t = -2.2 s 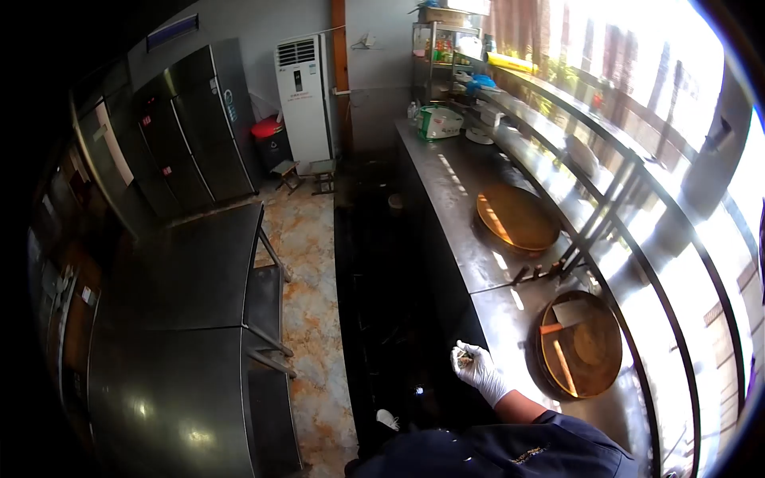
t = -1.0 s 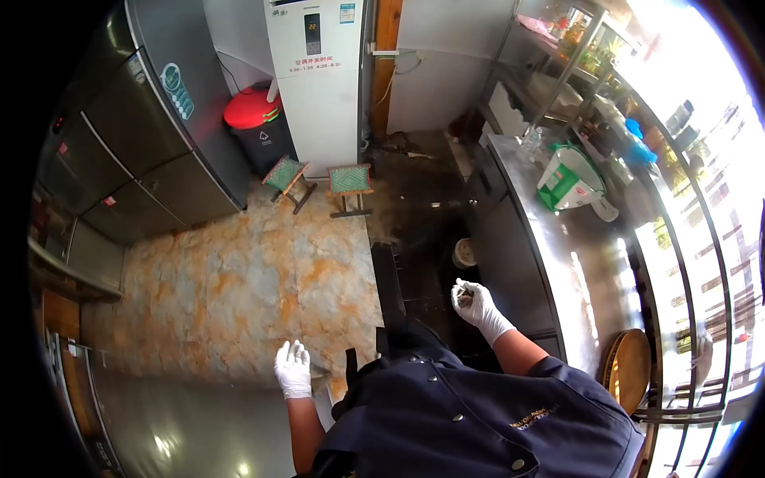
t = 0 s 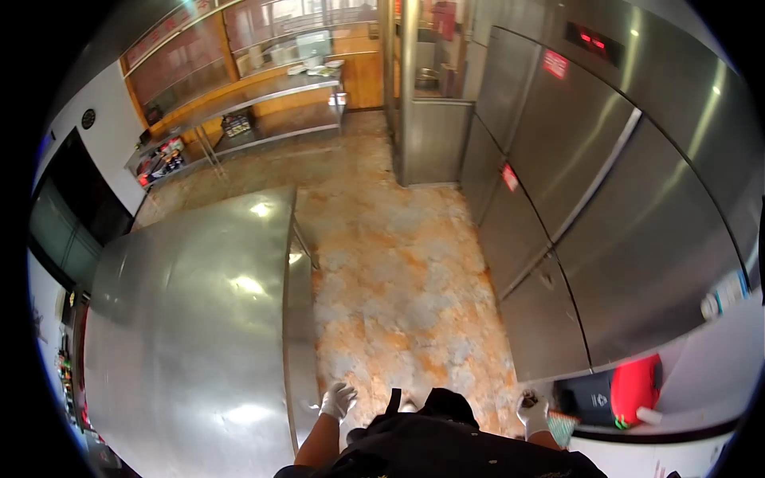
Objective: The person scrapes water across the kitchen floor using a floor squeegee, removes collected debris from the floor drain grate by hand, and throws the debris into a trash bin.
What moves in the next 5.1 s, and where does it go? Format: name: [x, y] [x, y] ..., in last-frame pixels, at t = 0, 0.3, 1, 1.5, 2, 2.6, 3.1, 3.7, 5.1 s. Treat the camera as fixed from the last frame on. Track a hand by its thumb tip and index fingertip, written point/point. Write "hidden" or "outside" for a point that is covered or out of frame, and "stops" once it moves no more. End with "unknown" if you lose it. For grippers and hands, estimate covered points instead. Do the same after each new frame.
clump of dark debris: [528, 400] [505, 296] [387, 134] [379, 103] [410, 87] [457, 94] [504, 94] [546, 98] [564, 76]
left hand: [338, 384]/[346, 382] [326, 286]/[333, 287] [299, 151]/[304, 153] [297, 139]/[301, 141] [340, 105]/[343, 107] [412, 78]/[413, 81] [464, 89]/[465, 90] [526, 78]/[526, 81] [537, 66]/[538, 67]
right hand: [534, 390]/[535, 391] [508, 289]/[508, 289] [389, 130]/[387, 130] [380, 100]/[379, 99] [414, 85]/[413, 84] [461, 94]/[460, 93] [507, 94]/[506, 92] [549, 98]/[548, 97] [565, 76]/[565, 76]

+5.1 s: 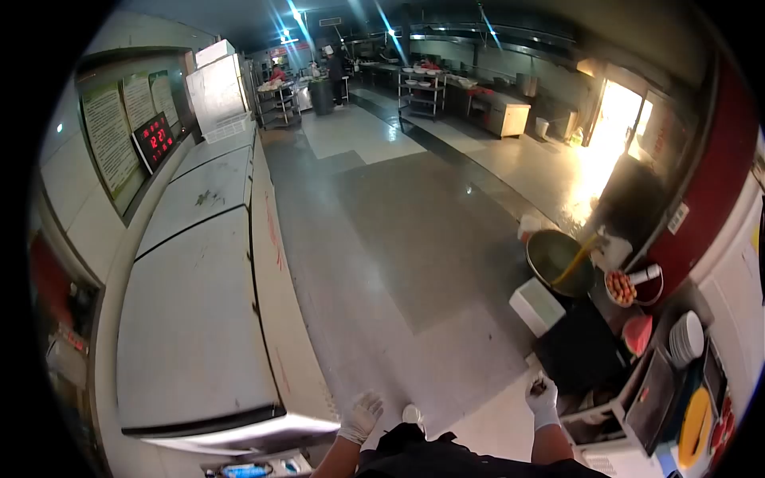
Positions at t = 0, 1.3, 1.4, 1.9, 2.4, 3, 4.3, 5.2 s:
clump of dark debris: [538, 387] [425, 155] [425, 159] [383, 115] [375, 106] [358, 96] [326, 73] hidden
left hand: [358, 394]/[369, 391] [334, 157]/[335, 158] [335, 137]/[337, 139] [317, 151]/[318, 152] [323, 109]/[324, 111] [320, 98]/[322, 98] [304, 97]/[305, 98] [300, 87]/[301, 88]
right hand: [543, 376]/[545, 380] [426, 152]/[425, 152] [426, 157]/[423, 158] [384, 114]/[384, 114] [376, 106]/[375, 106] [359, 95]/[359, 94] [326, 73]/[326, 73] [320, 71]/[322, 72]

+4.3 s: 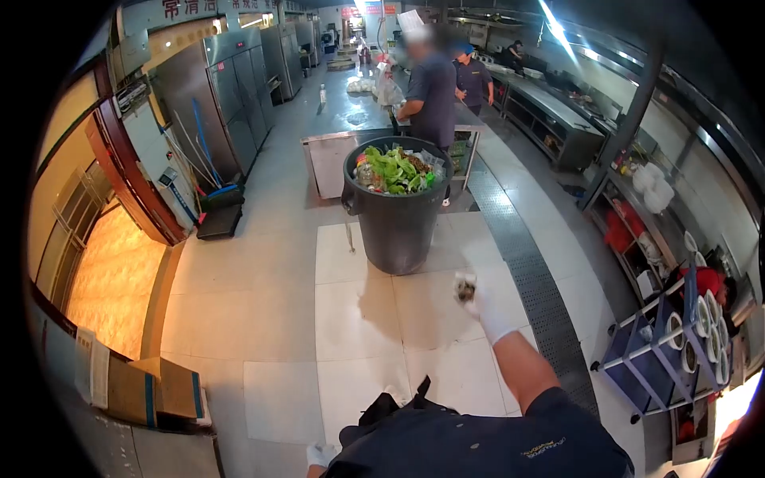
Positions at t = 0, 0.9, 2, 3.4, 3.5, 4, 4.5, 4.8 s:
left hand: [313, 439]/[319, 440] [301, 257]/[305, 262] [485, 428]/[479, 424] unknown
right hand: [467, 279]/[464, 282] [416, 160]/[425, 159] outside unknown

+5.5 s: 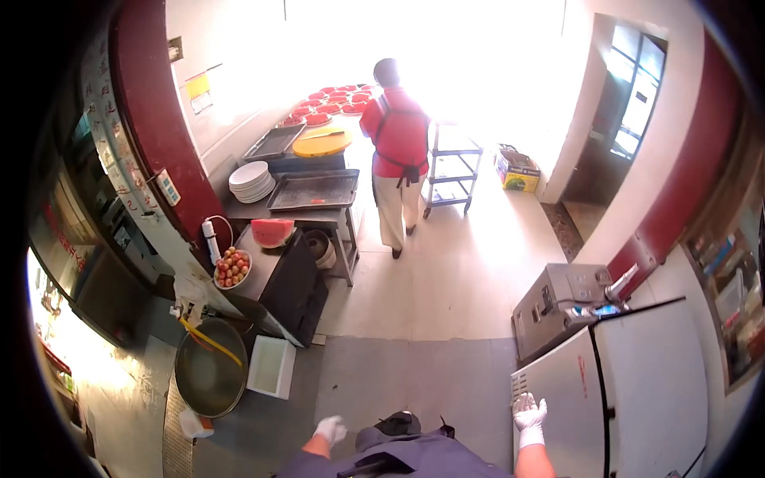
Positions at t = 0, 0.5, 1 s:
left hand: [339, 419]/[342, 421] [442, 251]/[441, 257] [440, 226]/[440, 231]
right hand: [545, 398]/[531, 394] [554, 275]/[545, 271] [574, 218]/[567, 214]

